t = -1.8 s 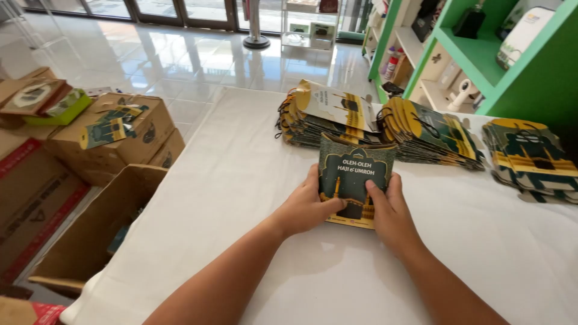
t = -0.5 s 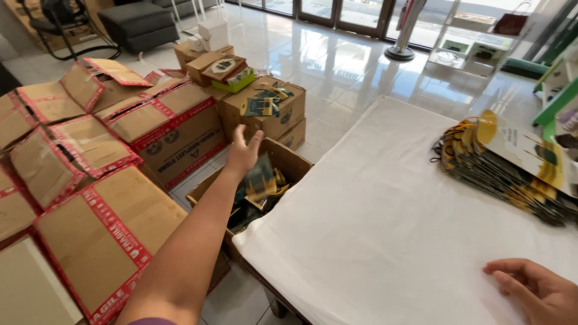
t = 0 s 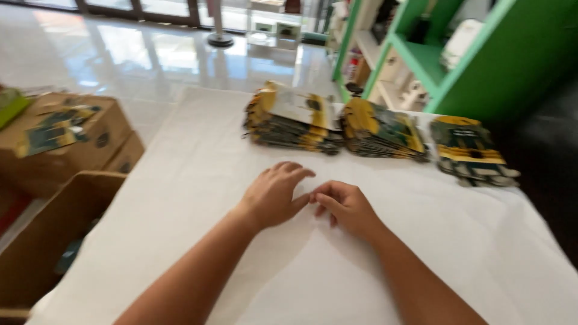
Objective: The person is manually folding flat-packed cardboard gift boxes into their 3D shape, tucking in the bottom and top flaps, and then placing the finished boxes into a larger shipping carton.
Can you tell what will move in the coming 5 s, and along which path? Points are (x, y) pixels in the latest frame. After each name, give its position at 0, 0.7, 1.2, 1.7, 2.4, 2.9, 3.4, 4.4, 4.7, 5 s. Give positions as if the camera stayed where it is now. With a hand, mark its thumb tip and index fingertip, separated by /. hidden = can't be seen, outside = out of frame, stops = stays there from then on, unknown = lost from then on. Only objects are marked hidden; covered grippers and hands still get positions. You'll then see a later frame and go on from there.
green and gold gift box: (467, 146) (454, 134) (491, 113) (343, 140) (307, 182) (320, 166) (326, 169) (321, 165) (332, 167) (333, 173)
left hand: (311, 198)/(314, 173) (321, 210)/(318, 188) (324, 208)/(320, 188) (275, 167)/(298, 165) (263, 151)/(283, 167) (296, 164)/(299, 159) (308, 174)/(303, 162) (320, 184)/(291, 146) (337, 204)/(307, 153) (327, 194)/(300, 142)
right hand: (318, 196)/(312, 197) (433, 148)/(462, 135) (510, 136)/(512, 130) (369, 151)/(370, 144) (338, 190)/(329, 180) (335, 176)/(324, 172) (336, 178)/(328, 162) (345, 182)/(378, 142) (345, 183)/(346, 160) (350, 183)/(345, 172)

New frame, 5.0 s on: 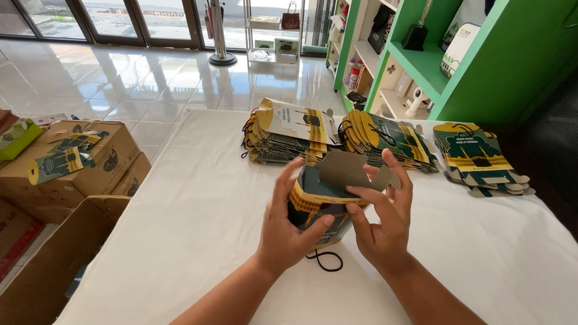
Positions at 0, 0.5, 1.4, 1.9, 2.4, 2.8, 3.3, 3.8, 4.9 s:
left hand: (330, 214)/(302, 161) (307, 201)/(305, 192) (292, 189)/(300, 181) (332, 235)/(338, 193) (332, 223)/(327, 191) (320, 214)/(324, 210) (321, 214)/(324, 212) (297, 191)/(271, 145) (342, 229)/(343, 203)
right hand: (355, 201)/(350, 189) (350, 207)/(348, 193) (370, 215)/(367, 200) (338, 233)/(359, 204) (345, 216)/(348, 196) (348, 211)/(344, 206) (348, 209)/(347, 205) (323, 227)/(351, 205) (348, 219)/(354, 208)

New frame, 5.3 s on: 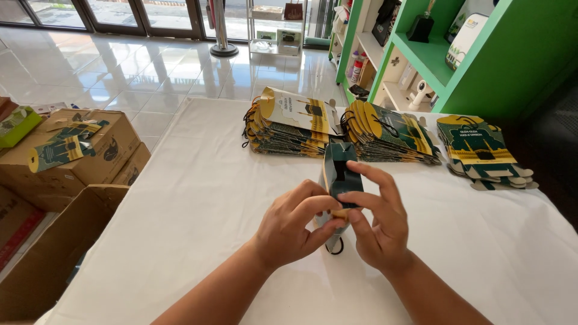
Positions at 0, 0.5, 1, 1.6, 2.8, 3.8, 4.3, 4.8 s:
green and gold gift box: (340, 188) (333, 189) (334, 182) (339, 187) (339, 190) (328, 183) (328, 185) (323, 185)
left hand: (341, 219)/(335, 205) (342, 219)/(334, 207) (324, 199)/(311, 173) (313, 198)/(322, 177) (328, 210)/(312, 202) (328, 199)/(326, 171) (337, 203)/(339, 179) (328, 194)/(327, 188)
right hand: (356, 208)/(343, 199) (350, 207)/(355, 203) (376, 206)/(374, 173) (340, 192)/(341, 183) (342, 191)/(347, 199) (346, 196)/(337, 175) (344, 191)/(350, 189) (333, 203)/(336, 181)

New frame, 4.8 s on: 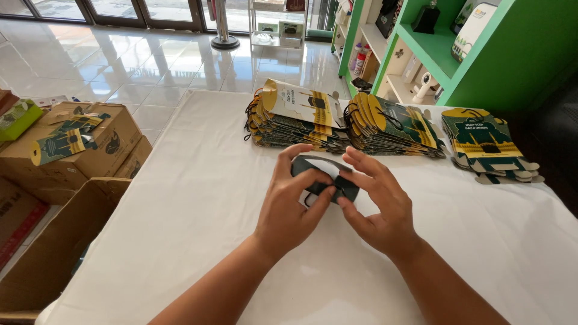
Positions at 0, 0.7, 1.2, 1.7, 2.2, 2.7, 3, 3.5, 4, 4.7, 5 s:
green and gold gift box: (327, 179) (332, 163) (330, 162) (332, 178) (345, 194) (327, 173) (338, 181) (338, 183) (338, 184) (329, 166) (332, 182)
left hand: (331, 188)/(330, 182) (323, 180)/(312, 149) (308, 173)/(304, 154) (345, 230)/(333, 170) (353, 248)/(361, 211) (343, 214)/(330, 166) (350, 227)/(334, 196) (347, 223)/(328, 194) (349, 230)/(337, 203) (344, 205)/(312, 144) (338, 205)/(322, 159)
right hand: (337, 197)/(340, 175) (357, 179)/(360, 162) (350, 184)/(359, 162) (350, 203)/(343, 172) (384, 178)/(373, 171) (347, 189)/(348, 153) (350, 197)/(346, 164) (348, 187)/(356, 168) (363, 180)/(364, 179) (333, 201)/(360, 153) (345, 201)/(354, 165)

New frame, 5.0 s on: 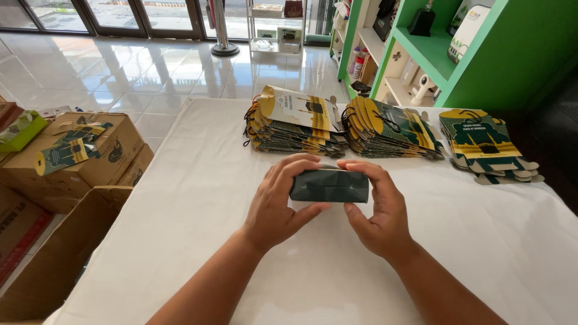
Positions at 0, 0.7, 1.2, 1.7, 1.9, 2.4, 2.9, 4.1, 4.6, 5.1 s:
green and gold gift box: (329, 185) (333, 191) (318, 152) (355, 150) (331, 173) (323, 184) (322, 189) (320, 188) (321, 190) (324, 193)
left hand: (334, 208)/(318, 162) (334, 214)/(323, 179) (306, 175)/(279, 150) (335, 188)/(314, 160) (317, 186)/(287, 142) (335, 221)/(306, 151) (336, 222)/(308, 154) (330, 217)/(303, 154) (335, 215)/(305, 161) (317, 193)/(318, 179)
right hand: (342, 204)/(350, 168) (347, 207)/(349, 182) (344, 211)/(350, 193) (363, 173)/(372, 148) (340, 191)/(355, 157) (327, 224)/(338, 154) (338, 196)/(334, 199) (343, 144)/(339, 155) (350, 188)/(346, 165) (349, 195)/(338, 178)

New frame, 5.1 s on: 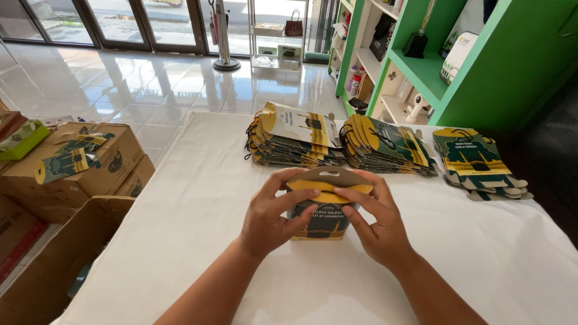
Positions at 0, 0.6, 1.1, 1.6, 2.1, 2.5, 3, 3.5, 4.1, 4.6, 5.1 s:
green and gold gift box: (323, 205) (324, 206) (324, 197) (321, 209) (326, 210) (332, 204) (334, 215) (334, 211) (337, 208) (326, 210) (328, 210)
left hand: (316, 205)/(318, 192) (314, 200)/(303, 183) (327, 222)/(311, 170) (321, 206)/(312, 189) (316, 198)/(320, 193) (305, 197)/(322, 193) (327, 206)/(325, 205) (307, 195)/(325, 202) (331, 223)/(327, 204) (335, 224)/(325, 207) (327, 226)/(326, 205)
right hand: (347, 207)/(336, 191) (354, 205)/(355, 183) (337, 223)/(341, 197) (343, 213)/(346, 195) (344, 211)/(338, 192) (367, 204)/(342, 187) (337, 207)/(340, 203) (365, 199)/(338, 199) (363, 197)/(382, 167) (341, 207)/(343, 209) (349, 213)/(346, 212)

